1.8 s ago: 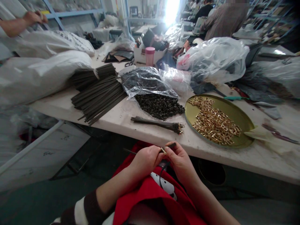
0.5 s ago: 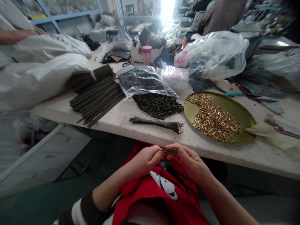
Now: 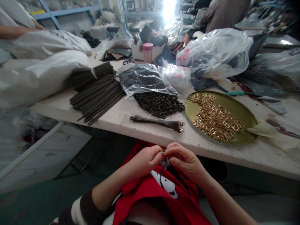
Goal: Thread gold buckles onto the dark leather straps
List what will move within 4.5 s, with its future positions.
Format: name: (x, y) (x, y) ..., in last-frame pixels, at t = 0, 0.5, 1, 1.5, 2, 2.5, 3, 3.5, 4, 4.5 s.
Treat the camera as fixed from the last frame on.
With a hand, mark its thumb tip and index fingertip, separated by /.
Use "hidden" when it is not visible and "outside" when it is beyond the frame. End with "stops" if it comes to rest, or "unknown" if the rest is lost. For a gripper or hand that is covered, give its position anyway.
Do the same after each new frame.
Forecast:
dark leather strap: (165, 152) (165, 150) (167, 153) (166, 158) (166, 153) (164, 144) (162, 147) (165, 151) (164, 147) (164, 142)
gold buckle: (164, 153) (166, 149) (168, 152) (168, 158) (164, 153) (165, 144) (163, 145) (169, 148) (170, 145) (168, 141)
left hand: (164, 154)/(161, 161) (165, 150)/(162, 157) (166, 153)/(162, 160) (166, 159)/(163, 166) (166, 156)/(164, 161) (167, 147)/(164, 152) (164, 149)/(164, 154) (167, 157)/(167, 161) (167, 150)/(165, 158) (165, 145)/(164, 151)
right hand: (170, 160)/(166, 155) (167, 158)/(165, 157) (169, 156)/(175, 157) (169, 158)/(171, 155) (168, 155)/(168, 155) (170, 148)/(167, 146) (169, 153)/(164, 148) (170, 148)/(171, 144) (171, 147)/(173, 143) (169, 140)/(170, 140)

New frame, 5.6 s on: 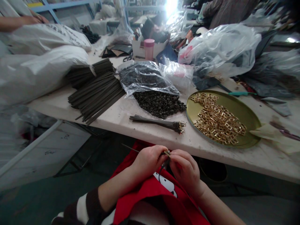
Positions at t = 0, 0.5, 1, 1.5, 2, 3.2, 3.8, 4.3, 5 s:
dark leather strap: (159, 155) (162, 154) (162, 147) (163, 135) (160, 139) (152, 127) (152, 124) (152, 125) (156, 131)
gold buckle: (167, 153) (167, 152) (168, 144) (167, 133) (164, 137) (153, 126) (151, 123) (152, 124) (158, 129)
small dark keeper loop: hidden hidden hidden hidden hidden (172, 108) (161, 124) (162, 123) (159, 130)
left hand: (166, 156)/(167, 153) (165, 156)/(168, 153) (166, 148)/(168, 146) (166, 136)/(169, 138) (163, 140)/(166, 142) (155, 127)/(158, 128) (152, 126)/(154, 124) (154, 126)/(156, 127) (157, 133)/(160, 128)
right hand: (172, 160)/(169, 158) (172, 157)/(169, 155) (169, 146)/(172, 140) (199, 120)/(198, 120) (195, 117)/(194, 118) (173, 109)/(173, 108) (162, 125)/(164, 124) (164, 125)/(164, 124) (160, 133)/(159, 130)

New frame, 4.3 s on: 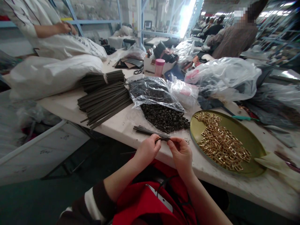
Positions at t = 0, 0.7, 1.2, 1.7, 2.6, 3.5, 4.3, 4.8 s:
dark leather strap: (158, 139) (162, 146) (164, 161) (163, 164) (169, 164) (165, 176) (167, 175) (169, 179)
gold buckle: (158, 138) (164, 145) (169, 158) (169, 163) (176, 157) (175, 172) (175, 173) (173, 175)
small dark keeper loop: (168, 139) (165, 145) hidden hidden (171, 161) (166, 177) (168, 178) (170, 179)
left hand: (160, 141)/(161, 141) (162, 149)/(166, 143) (167, 170)/(170, 145) (167, 168)/(165, 145) (169, 163)/(167, 162) (167, 181)/(169, 171) (169, 180)/(168, 171) (172, 178)/(170, 169)
right hand: (169, 141)/(170, 140) (166, 149)/(165, 146) (167, 160)/(165, 154) (168, 166)/(162, 158) (176, 158)/(174, 157) (170, 173)/(167, 174) (171, 173)/(166, 173) (172, 175)/(166, 174)

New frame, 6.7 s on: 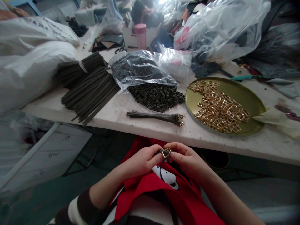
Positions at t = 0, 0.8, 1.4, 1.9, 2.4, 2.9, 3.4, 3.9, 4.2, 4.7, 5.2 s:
dark leather strap: (161, 153) (161, 153) hidden hidden (160, 177) (160, 153) (166, 152) (166, 155) (166, 157) (160, 154) (160, 146)
gold buckle: (166, 153) (167, 154) hidden hidden (163, 167) (164, 152) (165, 153) (166, 155) (166, 156) (164, 154) hidden

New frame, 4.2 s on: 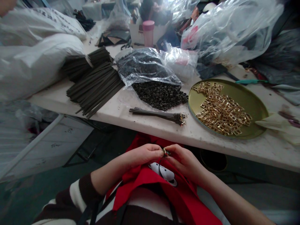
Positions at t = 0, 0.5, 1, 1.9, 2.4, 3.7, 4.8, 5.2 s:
dark leather strap: (166, 153) (161, 149) (163, 143) (162, 145) (154, 118) (153, 117) stops
gold buckle: (166, 152) (165, 150) hidden hidden hidden hidden (178, 120) (178, 120)
dark leather strap: hidden hidden hidden hidden hidden (83, 102) (140, 156) (154, 124)
left hand: (167, 153)/(161, 159) (162, 153)/(163, 155) (162, 144)/(160, 149) (159, 144)/(158, 150) (153, 118)/(151, 119) (98, 95)/(97, 93) (164, 138)/(163, 135) (124, 128)/(122, 129)
right hand: (167, 159)/(164, 152) (164, 156)/(158, 148) (164, 145)/(162, 143) (162, 146)/(160, 144) (170, 126)/(169, 120) (173, 122)/(171, 116) (166, 129)/(170, 136) (197, 120)/(198, 124)

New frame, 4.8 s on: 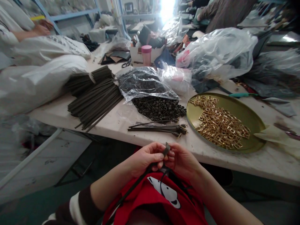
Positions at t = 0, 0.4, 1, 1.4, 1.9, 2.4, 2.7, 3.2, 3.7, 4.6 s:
dark leather strap: (142, 178) (155, 140) (148, 141) (152, 149) (156, 150) (162, 153) (165, 146) (163, 147) (170, 141) (171, 136)
small dark keeper loop: hidden hidden hidden (176, 108) (177, 128) (174, 140) (171, 142) (170, 145) hidden hidden
left hand: (166, 157)/(165, 153) (125, 145)/(123, 146) (159, 121)/(157, 121) (165, 128)/(167, 125) (170, 134)/(168, 138) (172, 145)/(171, 148) (166, 144)/(169, 140) (169, 146)/(171, 149) (175, 140)/(173, 144) (175, 137)/(174, 140)
right hand: (168, 145)/(172, 154) (198, 137)/(199, 141) (176, 108)/(177, 108) (175, 110)/(176, 110) (180, 124)/(180, 127) (176, 140)/(174, 135) (175, 141)/(176, 129) (174, 142)/(169, 142) (185, 131)/(177, 134) (188, 132)/(188, 133)

